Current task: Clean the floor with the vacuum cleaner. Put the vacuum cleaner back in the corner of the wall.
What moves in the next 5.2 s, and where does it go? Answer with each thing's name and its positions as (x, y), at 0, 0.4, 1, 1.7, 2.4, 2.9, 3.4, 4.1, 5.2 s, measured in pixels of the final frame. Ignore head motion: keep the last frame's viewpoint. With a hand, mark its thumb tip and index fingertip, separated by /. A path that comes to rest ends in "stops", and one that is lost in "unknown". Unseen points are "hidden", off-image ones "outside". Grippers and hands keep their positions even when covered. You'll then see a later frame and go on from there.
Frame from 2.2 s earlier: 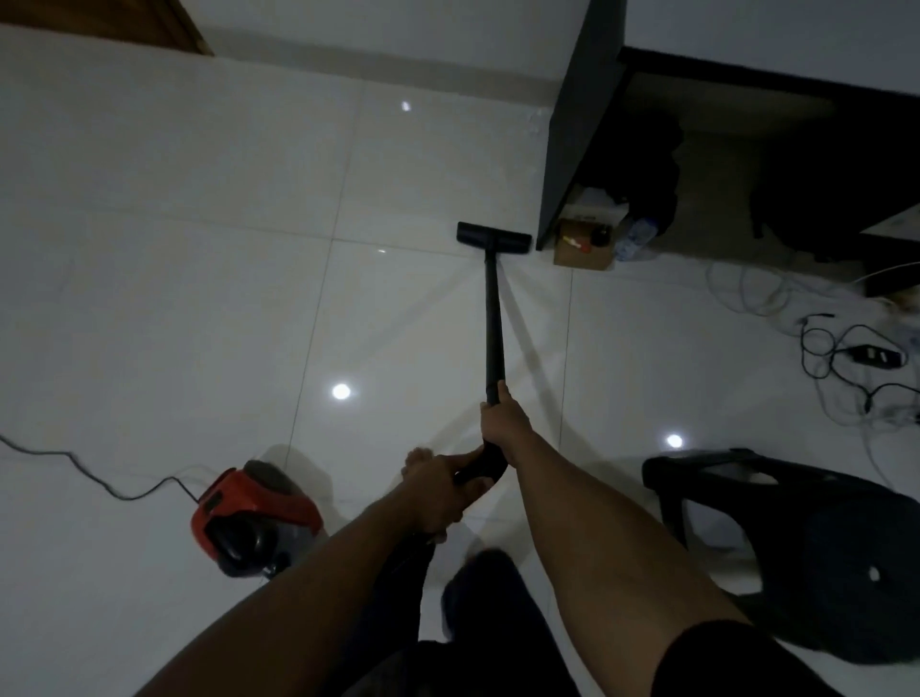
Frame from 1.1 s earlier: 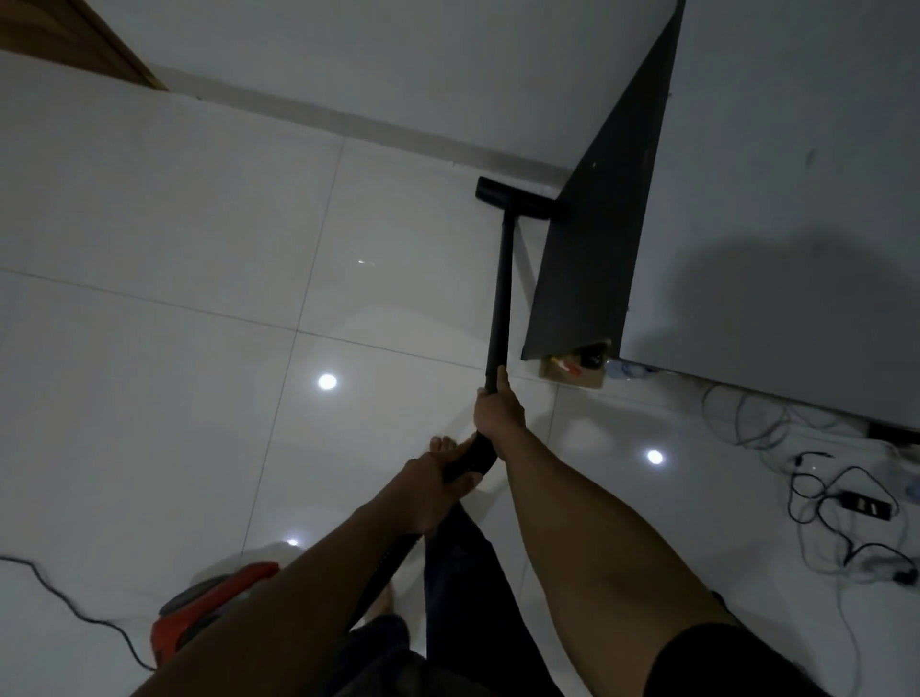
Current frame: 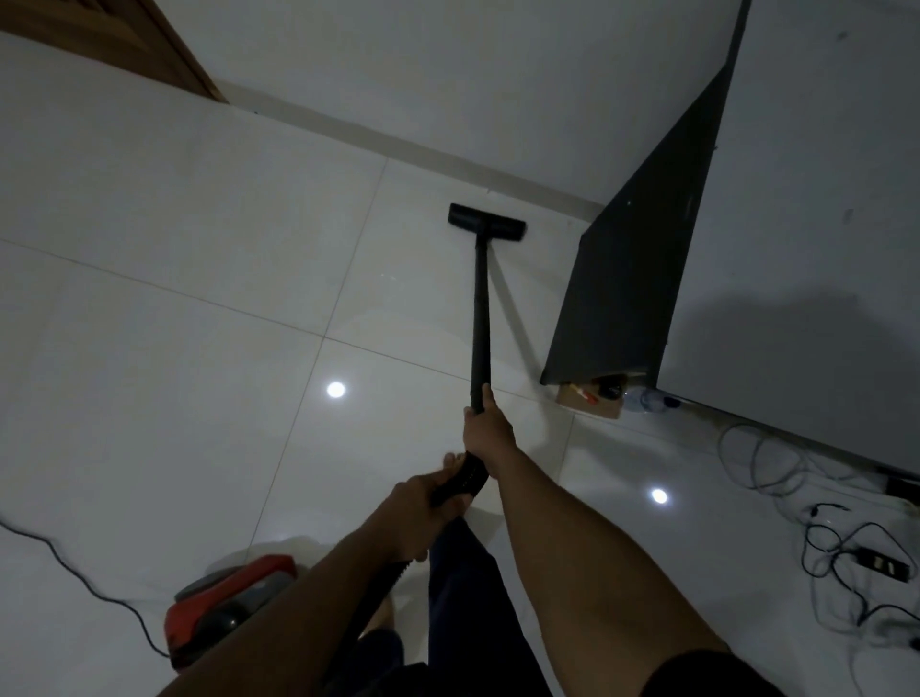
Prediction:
black vacuum wand with hose and floor nozzle: (482, 333) (482, 285) (544, 302) (420, 333) outside outside outside outside outside
left hand: (470, 491)/(466, 452) (470, 423)/(466, 386) (514, 446)/(516, 413) (410, 489)/(397, 443) outside outside outside outside (112, 674)/(96, 692)
right hand: (470, 406)/(488, 382) (471, 355)/(490, 333) (519, 377)/(540, 358) (416, 406)/(437, 367) (65, 696)/outside outside outside outside (3, 689)/(17, 660)

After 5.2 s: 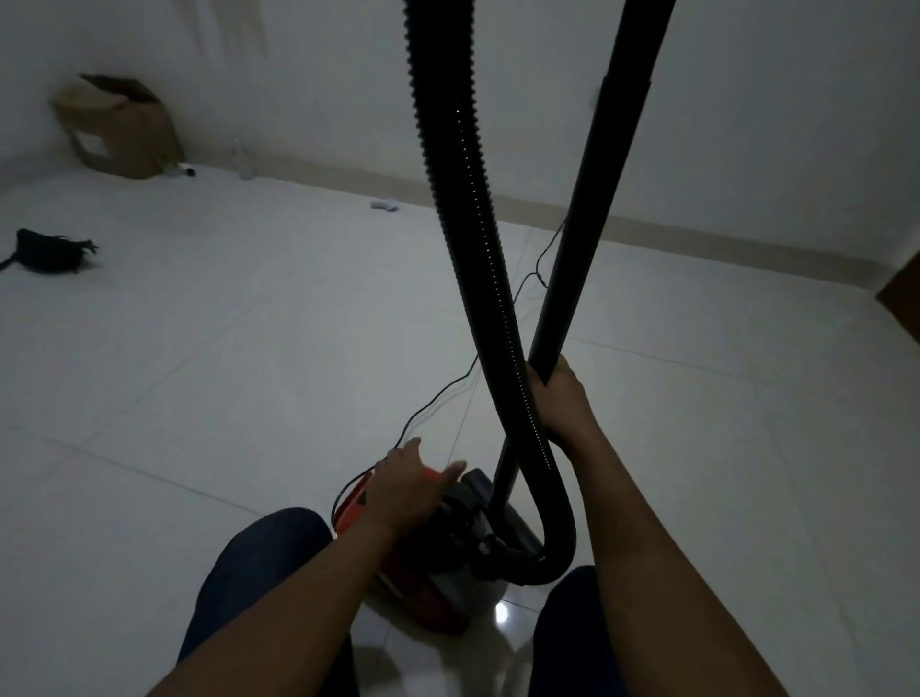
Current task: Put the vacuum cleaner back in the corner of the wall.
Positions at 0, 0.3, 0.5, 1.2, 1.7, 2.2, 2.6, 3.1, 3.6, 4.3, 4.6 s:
red and black vacuum cleaner body: (424, 553) (420, 547) (423, 538) (415, 541) (420, 542) (419, 535) (395, 507) (393, 499) (426, 500) (560, 282) (739, 73)
black vacuum wand with hose and floor nozzle: (563, 295) (547, 301) (555, 296) (566, 296) (581, 291) (588, 298) (604, 309) (577, 325) (565, 331) outside outside
left hand: (465, 458)/(419, 437) (454, 517)/(429, 481) (448, 522)/(436, 474) (430, 509)/(405, 483) (427, 513)/(406, 484) (457, 508)/(448, 480) (407, 451)/(389, 453) (422, 441)/(403, 438) (460, 442)/(426, 450) (697, 99)/(595, 174) outside
right hand: (517, 356)/(526, 365) (510, 355)/(520, 360) (515, 352)/(527, 357) (514, 357)/(524, 359) (526, 358)/(533, 359) (535, 354)/(545, 358) (561, 342)/(569, 354) (526, 366)/(544, 374) (522, 391)/(537, 389) outside outside

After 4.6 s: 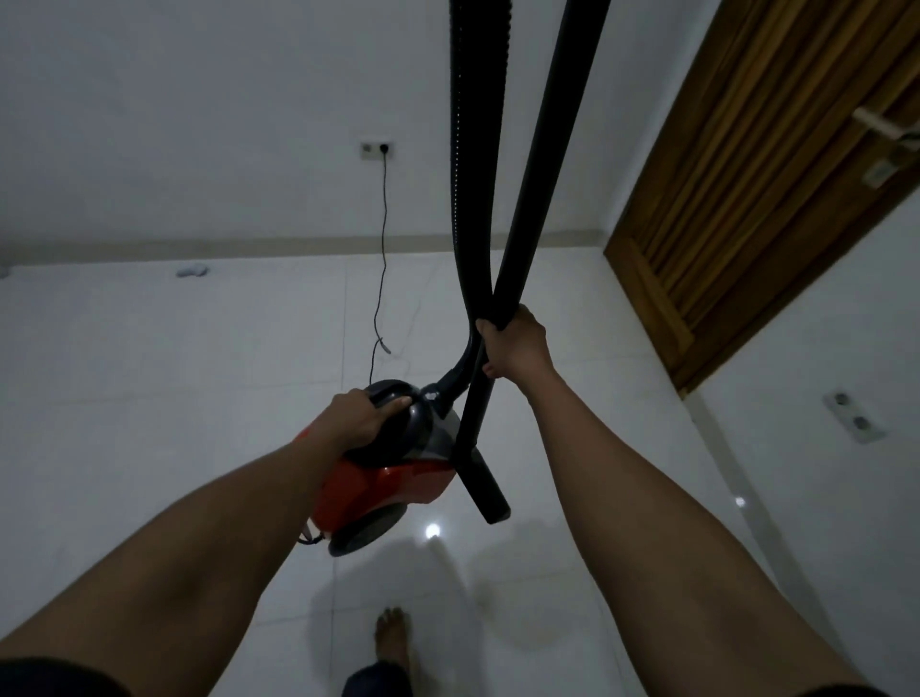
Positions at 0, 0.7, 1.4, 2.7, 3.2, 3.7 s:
red and black vacuum cleaner body: (382, 466) (467, 246) (537, 154) hidden (583, 221) (593, 205)
black vacuum wand with hose and floor nozzle: (515, 270) (594, 114) (629, 55) (635, 170) (630, 186) (637, 167)
left hand: (410, 397)/(377, 410) (497, 202)/(470, 222) (556, 120)/(536, 139) unknown
right hand: (479, 320)/(496, 318) (558, 151)/(569, 158) (601, 84)/(610, 82) (622, 180)/(627, 185) (620, 187)/(620, 203) (629, 181)/(638, 186)

